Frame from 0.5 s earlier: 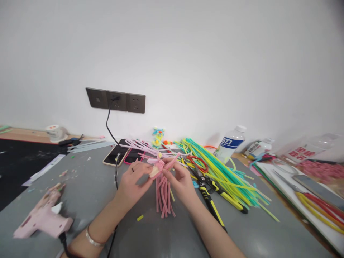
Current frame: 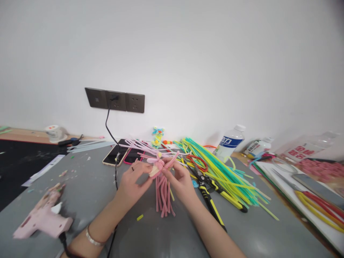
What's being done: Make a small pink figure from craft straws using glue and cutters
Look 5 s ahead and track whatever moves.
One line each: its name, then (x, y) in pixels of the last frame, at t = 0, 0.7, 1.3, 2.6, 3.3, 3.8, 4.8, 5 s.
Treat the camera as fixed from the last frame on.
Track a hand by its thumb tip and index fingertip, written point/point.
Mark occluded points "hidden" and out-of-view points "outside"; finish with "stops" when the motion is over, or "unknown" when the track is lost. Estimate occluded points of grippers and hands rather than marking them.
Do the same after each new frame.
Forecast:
small pink and cream figure: (156, 168) (149, 160) (147, 169) hidden hidden hidden (146, 169) (146, 169)
pink pipe cleaner: (170, 162) (170, 164) (165, 164) (164, 170) (163, 175) (161, 173) (164, 186) (163, 181)
left hand: (150, 173)/(154, 174) (145, 167)/(144, 168) (146, 170)/(145, 171) (152, 165)/(150, 172) (156, 168)/(155, 174) (155, 170)/(152, 174) (166, 200)/(158, 188) (166, 193)/(160, 186)
right hand: (163, 169)/(161, 169) (166, 166)/(165, 168) (161, 168)/(163, 168) (161, 170)/(161, 173) (158, 174)/(158, 176) (157, 174)/(157, 175) (164, 199)/(158, 189) (163, 187)/(160, 184)

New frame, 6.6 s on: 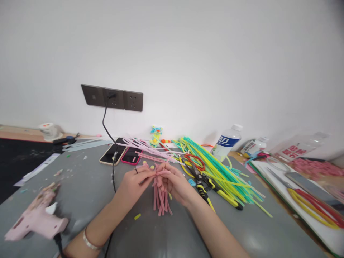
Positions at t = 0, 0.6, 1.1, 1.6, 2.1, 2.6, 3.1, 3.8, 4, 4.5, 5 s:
left hand: (153, 175)/(159, 175) (156, 177)/(159, 179) (158, 178)/(157, 185) (159, 176)/(153, 187) (156, 174)/(150, 186) (155, 172)/(153, 181) (159, 176)/(158, 186) (160, 177)/(153, 185) (159, 176)/(156, 184) (159, 172)/(155, 185) (161, 175)/(157, 186)
right hand: (158, 172)/(159, 173) (160, 166)/(163, 172) (157, 170)/(161, 174) (157, 169)/(161, 174) (157, 172)/(158, 174) (154, 178)/(154, 179) (160, 171)/(160, 175) (158, 169)/(160, 174) (159, 167)/(162, 173) (159, 169)/(159, 173) (155, 176)/(158, 174)

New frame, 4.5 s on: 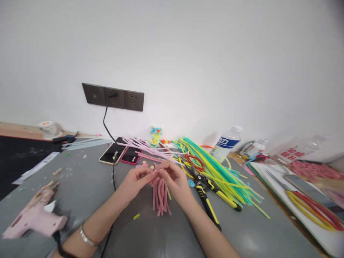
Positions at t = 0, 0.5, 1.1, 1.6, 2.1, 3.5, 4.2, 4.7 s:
left hand: (159, 172)/(155, 184) (160, 174)/(157, 186) (159, 174)/(153, 188) (159, 175)/(156, 181) (158, 175)/(154, 183) (158, 175)/(156, 185) (158, 184)/(153, 191) (152, 184)/(143, 188)
right hand: (159, 169)/(159, 173) (155, 176)/(158, 174) (157, 176)/(161, 178) (158, 173)/(158, 175) (155, 174)/(157, 175) (158, 174)/(158, 176) (160, 172)/(157, 172) (158, 183)/(164, 185)

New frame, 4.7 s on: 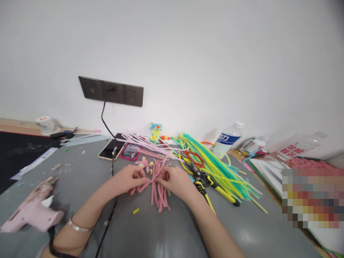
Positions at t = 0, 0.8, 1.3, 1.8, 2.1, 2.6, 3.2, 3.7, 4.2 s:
pink pipe cleaner: (154, 177) (154, 174) (169, 162) (178, 168) (165, 169) (189, 158) (191, 160) (169, 149) hidden
bunch of short pink pipe cleaner pieces: (160, 191) (164, 190) (167, 182) stops
left hand: (152, 180)/(142, 184) (151, 170)/(145, 177) (146, 184)/(142, 187) (145, 187)/(143, 190) (156, 178)/(151, 182) (164, 186)/(164, 186) (170, 204)/(169, 208) stops
right hand: (157, 179)/(163, 181) (162, 180)/(163, 179) (173, 162)/(173, 165) (185, 147)/(180, 163) (174, 154)/(169, 161) (187, 148)/(180, 151) (183, 151)/(177, 155) (169, 152)/(163, 150) (164, 153)/(159, 156)

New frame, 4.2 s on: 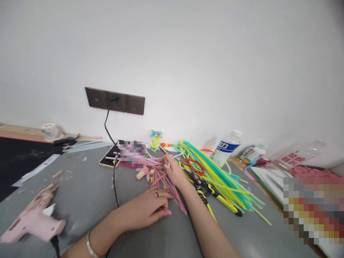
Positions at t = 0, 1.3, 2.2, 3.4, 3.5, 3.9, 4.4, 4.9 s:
long pink pipe cleaner: (160, 162) (168, 174) (164, 171) (164, 180) (166, 176) (163, 172) (158, 174) (150, 174)
left hand: (170, 214)/(168, 218) (154, 176)/(152, 175) (151, 173)/(152, 174) (150, 176)/(154, 178) (149, 174)/(153, 174) (156, 177)/(158, 179) (153, 171)/(151, 177) (148, 166)/(147, 168)
right hand: (165, 160)/(160, 164) (156, 173)/(160, 174) (156, 170)/(159, 169) (160, 173)/(159, 177) (162, 170)/(159, 172) (159, 172)/(158, 173) (156, 173)/(156, 176) (152, 178)/(147, 174)

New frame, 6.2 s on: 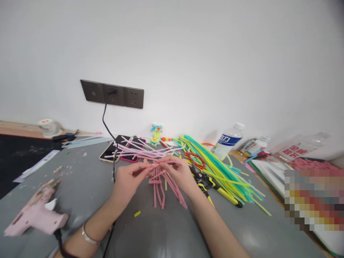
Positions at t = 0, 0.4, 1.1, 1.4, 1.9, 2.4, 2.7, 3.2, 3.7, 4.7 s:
long pink pipe cleaner: (157, 164) (157, 173) (155, 176) (155, 175) (153, 174) (151, 173) (151, 173) (147, 169) (149, 166) (155, 167)
left hand: (151, 168)/(153, 166) (160, 175)/(161, 174) (160, 175)/(155, 180) (160, 173)/(155, 178) (154, 167)/(154, 171) (152, 165)/(150, 170) (153, 165)/(149, 173) (148, 160)/(144, 170) (149, 161)/(148, 165) (156, 169)/(155, 165)
right hand: (159, 162)/(156, 163) (156, 173)/(156, 173) (157, 169)/(156, 170) (156, 169)/(156, 170) (156, 168)/(156, 170) (154, 167)/(152, 170) (155, 168)/(152, 171) (145, 176)/(143, 166) (150, 168)/(146, 162) (157, 164)/(156, 164)

